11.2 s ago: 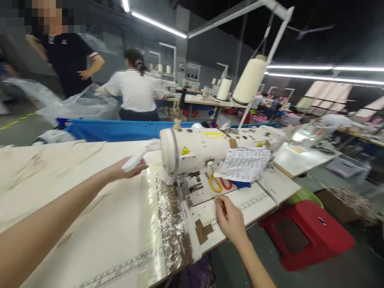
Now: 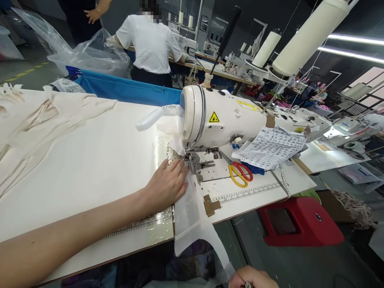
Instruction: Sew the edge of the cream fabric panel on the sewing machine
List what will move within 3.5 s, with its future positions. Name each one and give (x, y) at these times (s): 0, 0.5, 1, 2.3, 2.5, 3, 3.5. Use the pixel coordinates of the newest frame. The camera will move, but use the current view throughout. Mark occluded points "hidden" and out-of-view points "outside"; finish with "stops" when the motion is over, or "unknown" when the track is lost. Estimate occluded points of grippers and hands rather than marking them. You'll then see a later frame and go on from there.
wooden-handled awl: hidden hidden hidden (191, 177) (191, 176) (229, 242) hidden
sheer cream fabric panel: (191, 214) (190, 215) (190, 217) (180, 217) (180, 217) (191, 209) (191, 201)

